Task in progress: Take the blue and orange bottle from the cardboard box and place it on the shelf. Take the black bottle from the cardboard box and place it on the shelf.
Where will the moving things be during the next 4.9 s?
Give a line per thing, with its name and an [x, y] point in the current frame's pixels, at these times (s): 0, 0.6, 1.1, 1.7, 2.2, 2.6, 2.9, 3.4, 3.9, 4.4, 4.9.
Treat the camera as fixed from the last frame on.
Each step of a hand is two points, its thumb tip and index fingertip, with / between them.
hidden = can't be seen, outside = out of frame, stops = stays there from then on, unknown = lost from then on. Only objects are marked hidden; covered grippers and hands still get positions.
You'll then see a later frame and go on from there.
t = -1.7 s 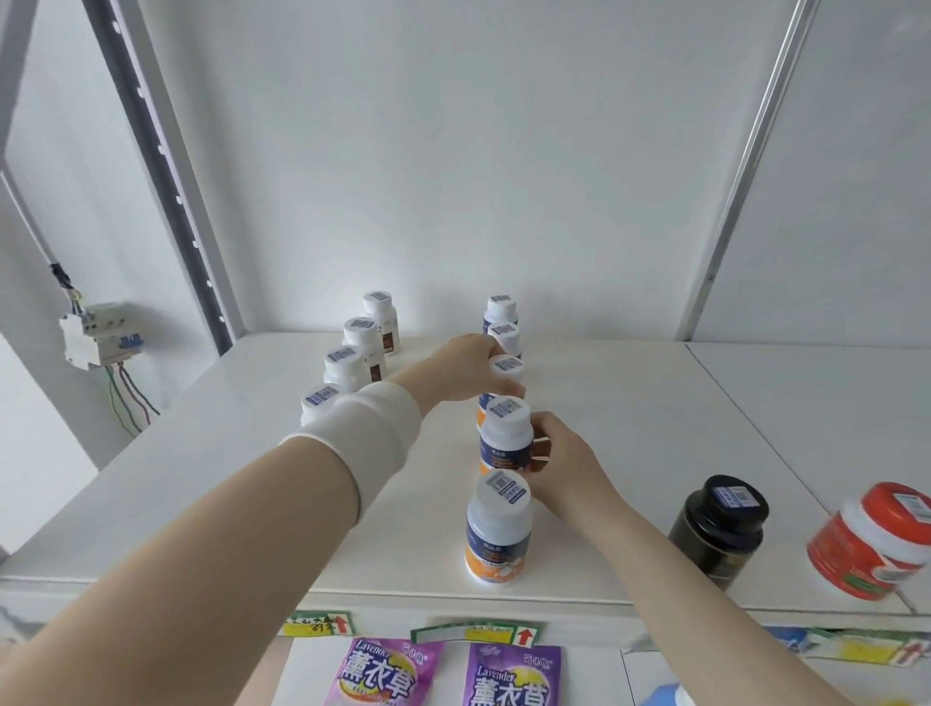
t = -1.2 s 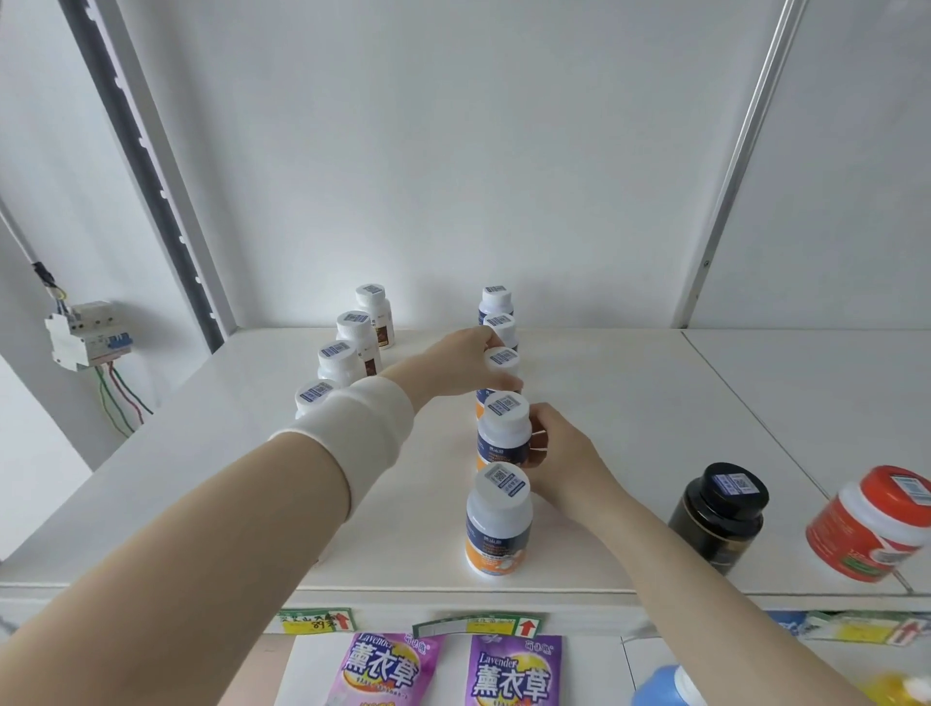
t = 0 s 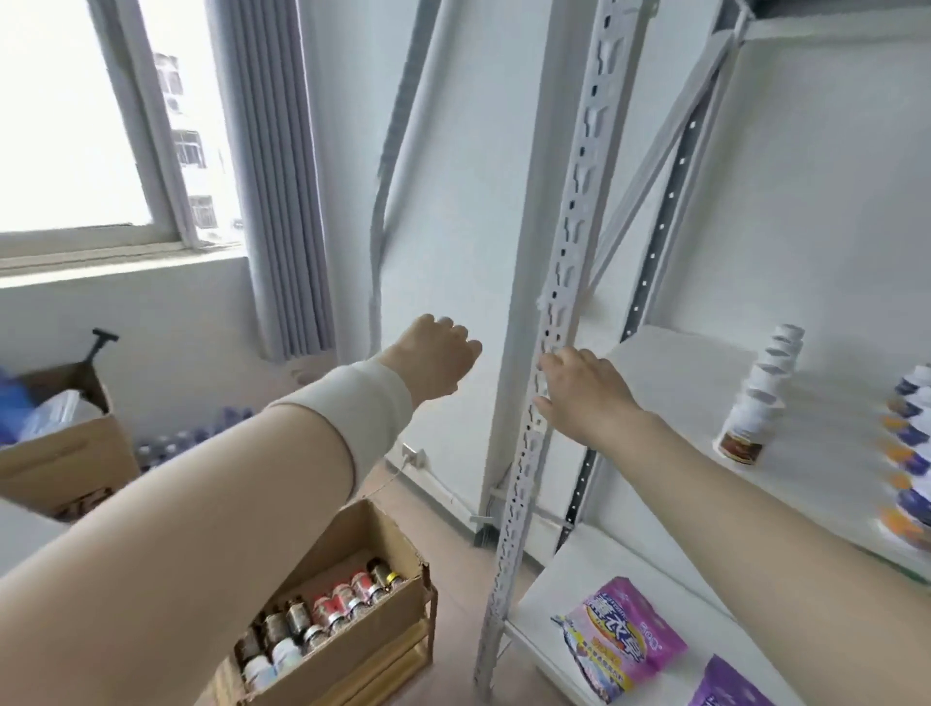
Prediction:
black bottle: [275, 626] [275, 626] [275, 626] [276, 625] [288, 534] [310, 477] [375, 419] [703, 433] outside outside outside
black bottle: [298, 616] [298, 616] [298, 616] [300, 616] [329, 535] [367, 498] [444, 460] [839, 540] outside outside outside
left hand: [461, 371]/[470, 340] [244, 479]/[244, 463] [267, 596]/[255, 591] [280, 605]/[268, 615] [290, 524]/[283, 523] [320, 466]/[320, 461] [390, 405]/[392, 395] [735, 406]/[734, 388] outside outside outside
right hand: [533, 388]/[543, 360] [315, 469]/[324, 453] [296, 596]/[306, 590] [287, 624]/[307, 622] [319, 538]/[333, 534] [356, 508]/[372, 494] [429, 471]/[450, 457] [802, 555]/[834, 535] outside outside outside

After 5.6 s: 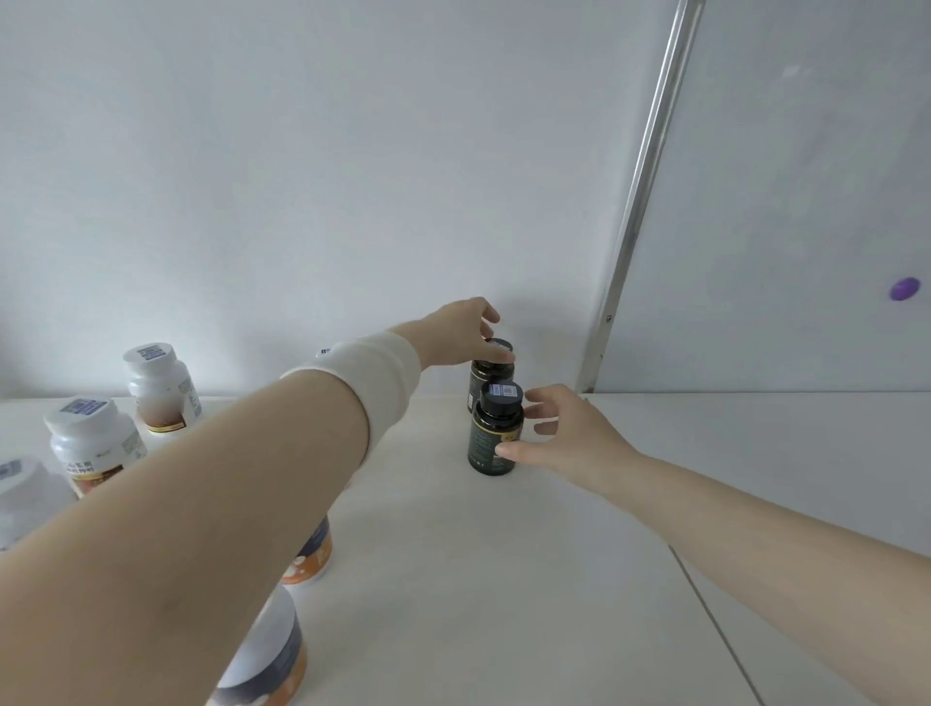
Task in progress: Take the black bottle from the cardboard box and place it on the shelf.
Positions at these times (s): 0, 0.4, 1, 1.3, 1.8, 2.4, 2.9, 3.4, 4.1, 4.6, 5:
black bottle: [495, 429] [503, 408] stops
left hand: [513, 356]/[496, 323] [416, 376]/[410, 310] unknown
right hand: [494, 445]/[521, 392] [507, 463]/[524, 373] unknown

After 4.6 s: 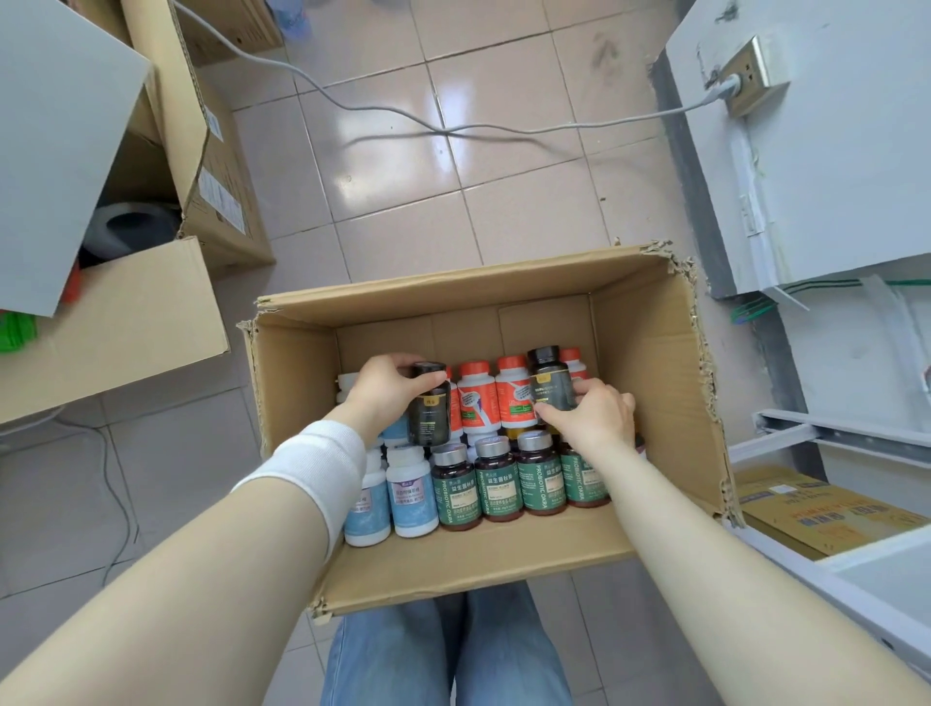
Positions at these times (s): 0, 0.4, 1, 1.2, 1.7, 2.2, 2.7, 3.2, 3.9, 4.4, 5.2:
black bottle: [428, 405] [511, 436] hidden hidden hidden hidden hidden hidden hidden hidden hidden
black bottle: [551, 386] [638, 448] hidden hidden hidden hidden hidden hidden hidden hidden hidden
left hand: [445, 371]/[427, 359] [526, 382]/[512, 346] unknown
right hand: [537, 396]/[578, 382] [614, 489]/[649, 458] unknown

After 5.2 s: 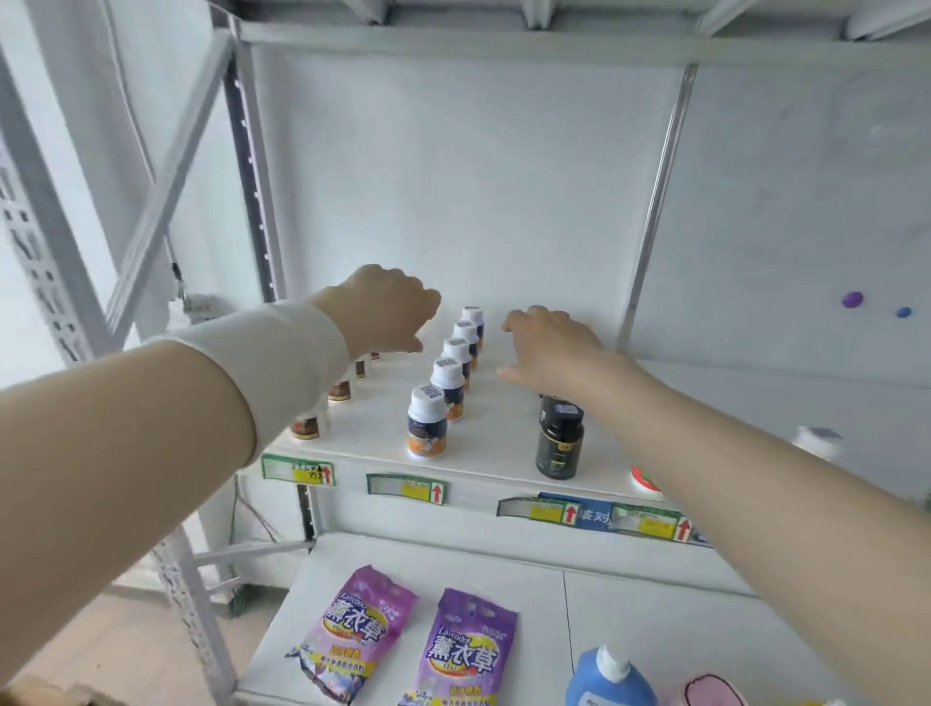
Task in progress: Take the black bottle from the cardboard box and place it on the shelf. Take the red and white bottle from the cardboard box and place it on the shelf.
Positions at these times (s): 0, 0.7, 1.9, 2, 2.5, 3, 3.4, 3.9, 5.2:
red and white bottle: hidden outside outside outside outside outside outside [489, 474] [615, 335]
red and white bottle: hidden outside outside outside outside outside outside [602, 572] [624, 357]
left hand: [427, 337]/[427, 305] outside outside outside outside outside outside [498, 420]/[501, 405] [625, 324]/[620, 315]
right hand: [499, 360]/[506, 324] outside outside outside outside outside outside [584, 590]/[595, 540] [606, 375]/[618, 357]

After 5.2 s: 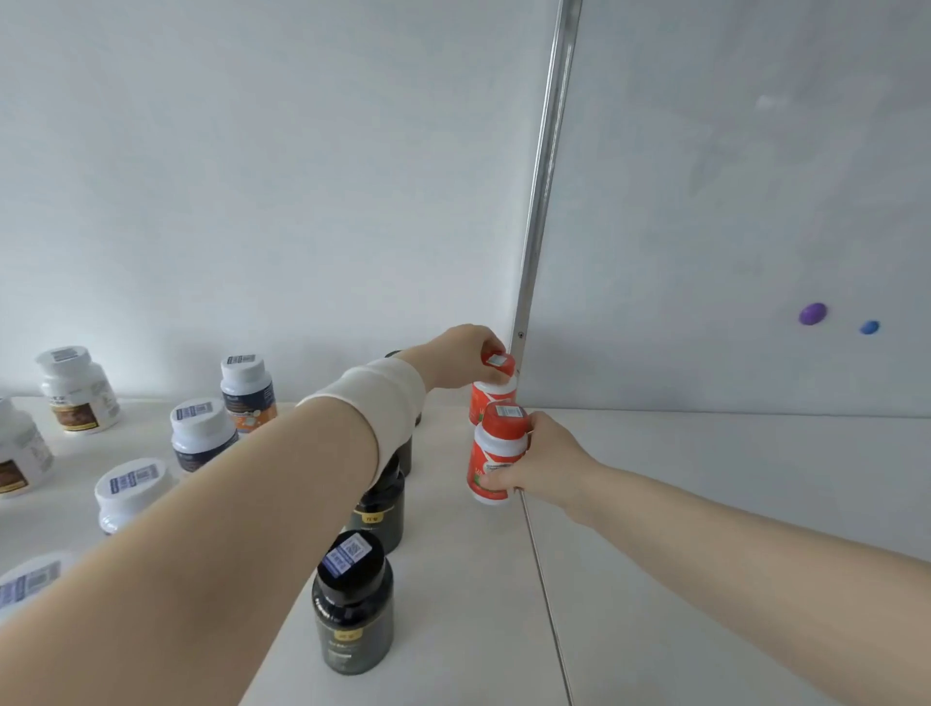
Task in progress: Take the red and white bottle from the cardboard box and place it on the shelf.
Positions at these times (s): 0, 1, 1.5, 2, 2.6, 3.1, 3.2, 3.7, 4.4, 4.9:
left hand: [506, 373]/[500, 352] [457, 379]/[464, 343] outside unknown
right hand: [470, 483]/[495, 432] [488, 469]/[501, 413] outside/[100, 680] unknown

